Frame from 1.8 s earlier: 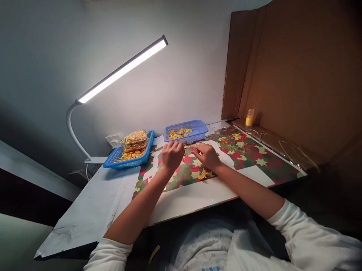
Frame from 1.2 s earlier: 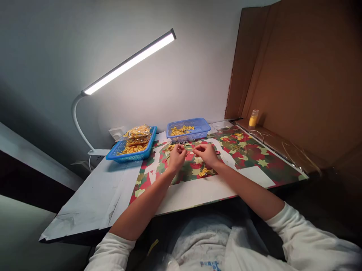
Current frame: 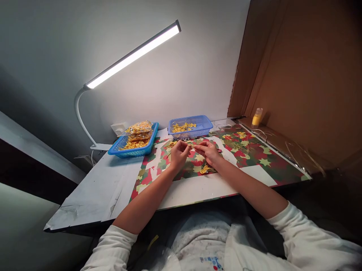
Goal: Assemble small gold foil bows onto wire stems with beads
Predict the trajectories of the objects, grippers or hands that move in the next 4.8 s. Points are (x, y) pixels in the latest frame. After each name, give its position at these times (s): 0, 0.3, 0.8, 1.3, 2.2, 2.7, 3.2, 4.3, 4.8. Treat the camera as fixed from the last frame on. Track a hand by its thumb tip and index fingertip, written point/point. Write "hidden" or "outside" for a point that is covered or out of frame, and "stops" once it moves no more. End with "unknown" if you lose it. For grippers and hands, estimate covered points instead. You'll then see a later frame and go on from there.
left hand: (191, 145)/(187, 149) (191, 147)/(188, 150) (193, 148)/(193, 155) (189, 145)/(191, 151) (191, 146)/(192, 150) (192, 147)/(193, 150) (191, 148)/(192, 151) stops
right hand: (194, 146)/(201, 146) (194, 146)/(202, 147) (193, 147)/(201, 148) (194, 146)/(199, 145) (193, 146)/(199, 145) (193, 146)/(199, 146) (193, 147)/(197, 147) (194, 148)/(198, 154) (193, 148)/(198, 155)

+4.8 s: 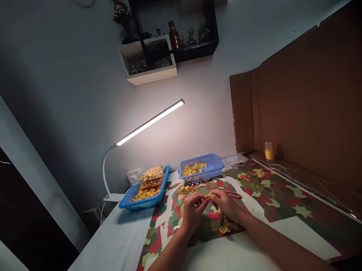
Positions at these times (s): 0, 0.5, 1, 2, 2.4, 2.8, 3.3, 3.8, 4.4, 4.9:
left hand: (210, 197)/(209, 200) (210, 198)/(209, 199) (210, 199)/(210, 200) (206, 195)/(208, 203) (208, 196)/(209, 203) (205, 197)/(206, 199) (206, 197)/(207, 197) (207, 197)/(207, 198) (207, 198)/(208, 199) (217, 209)/(213, 209)
right hand: (208, 195)/(215, 203) (207, 196)/(214, 204) (206, 197)/(211, 206) (207, 197)/(213, 204) (208, 197)/(211, 205) (213, 200)/(216, 203) (213, 199)/(216, 205) (213, 199)/(217, 204) (214, 200)/(215, 202) (217, 197)/(223, 201)

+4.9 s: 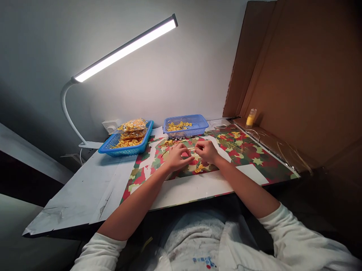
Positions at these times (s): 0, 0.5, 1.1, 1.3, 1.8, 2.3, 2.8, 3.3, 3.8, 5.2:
gold foil bow: (199, 169) (199, 167) (196, 159) (196, 155) (195, 154) (194, 154) (191, 152) (194, 158) (195, 155) (179, 143)
thin gold wire stem: (193, 151) (199, 162) (198, 156) (198, 154) (196, 153) (195, 153) (192, 151) (194, 156) (195, 153) hidden
left hand: (194, 158)/(191, 158) (200, 173)/(194, 168) (198, 162)/(191, 164) (194, 155)/(189, 161) (193, 153)/(191, 159) (197, 155)/(191, 160) (195, 152)/(189, 158) (196, 158)/(191, 163) (195, 155)/(191, 160) (182, 142)/(179, 146)
right hand: (196, 149)/(200, 153) (201, 162)/(207, 164) (199, 155)/(204, 158) (199, 151)/(202, 155) (198, 152)/(201, 157) (196, 153)/(201, 157) (194, 150)/(194, 154) (192, 156)/(197, 160) (191, 150)/(194, 153) (201, 145)/(203, 150)

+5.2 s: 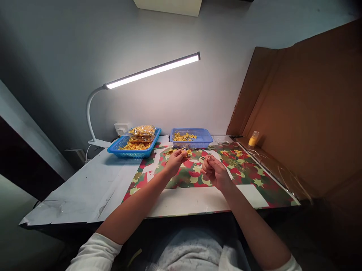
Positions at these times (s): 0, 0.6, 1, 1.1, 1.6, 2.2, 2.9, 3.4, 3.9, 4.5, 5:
gold foil bow: (188, 153) (191, 156) (194, 159) (194, 158) (193, 155) (196, 157) (201, 170) (200, 163) (204, 170) (188, 182) (191, 185)
thin gold wire stem: hidden hidden hidden hidden hidden hidden hidden hidden hidden (188, 187) (192, 195)
left hand: (188, 152)/(185, 156) (193, 157)/(190, 160) (195, 158)/(191, 162) (194, 157)/(191, 161) (192, 154)/(188, 156) (196, 158)/(194, 159) (204, 169)/(199, 173) (201, 163)/(199, 163) (202, 170)/(200, 171) (189, 183)/(188, 185) (190, 189)/(188, 196)
right hand: (207, 158)/(208, 163) (199, 159)/(203, 161) (196, 157)/(199, 160) (197, 156)/(200, 159) (205, 158)/(212, 164) (208, 156)/(216, 161) (196, 152)/(196, 152) (201, 150)/(206, 152) (196, 154)/(201, 156) (200, 187)/(200, 189) (201, 191)/(200, 193)

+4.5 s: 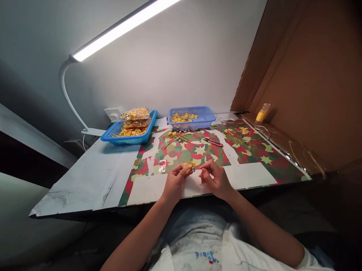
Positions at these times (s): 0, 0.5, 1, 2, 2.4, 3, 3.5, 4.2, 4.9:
gold foil bow: (190, 166) (193, 169) (195, 171) (195, 172) (195, 173) (194, 174) (195, 173) (196, 172) (196, 170)
thin gold wire stem: (191, 171) (194, 178) (197, 183) (186, 173) (187, 178) (184, 171) stops
left hand: (191, 166)/(190, 169) (193, 173)/(190, 180) (194, 175)/(193, 182) (194, 173)/(190, 177) (192, 174)/(189, 177) (192, 173)/(187, 177) (192, 174)/(188, 175) (194, 172)/(190, 176) (194, 170)/(191, 176)

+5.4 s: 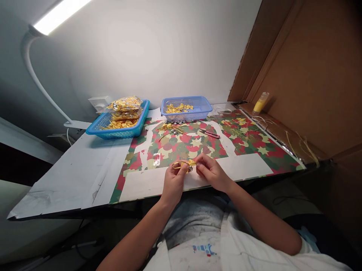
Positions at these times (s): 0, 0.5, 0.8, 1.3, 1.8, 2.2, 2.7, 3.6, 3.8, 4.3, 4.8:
gold foil bow: (191, 163) (191, 163) (192, 162) (192, 163) (192, 159) (193, 159) (193, 158) (193, 143) (188, 126) (185, 130) (183, 133)
left hand: (189, 162)/(188, 166) (188, 162)/(189, 168) (192, 163)/(192, 167) (192, 162)/(193, 167) (192, 160)/(190, 167) (193, 160)/(189, 168) (194, 160)/(189, 168) (192, 142)/(184, 150) (189, 130)/(181, 136) (188, 132)/(180, 137) (184, 132)/(179, 137)
right hand: (197, 164)/(196, 166) (196, 164)/(194, 166) (194, 163)/(194, 165) (194, 163)/(194, 165) (196, 161)/(193, 164) (198, 163)/(193, 164) (198, 162)/(192, 164) (196, 146)/(192, 144) (191, 130)/(187, 131) (190, 130)/(188, 132) (207, 115)/(205, 118)

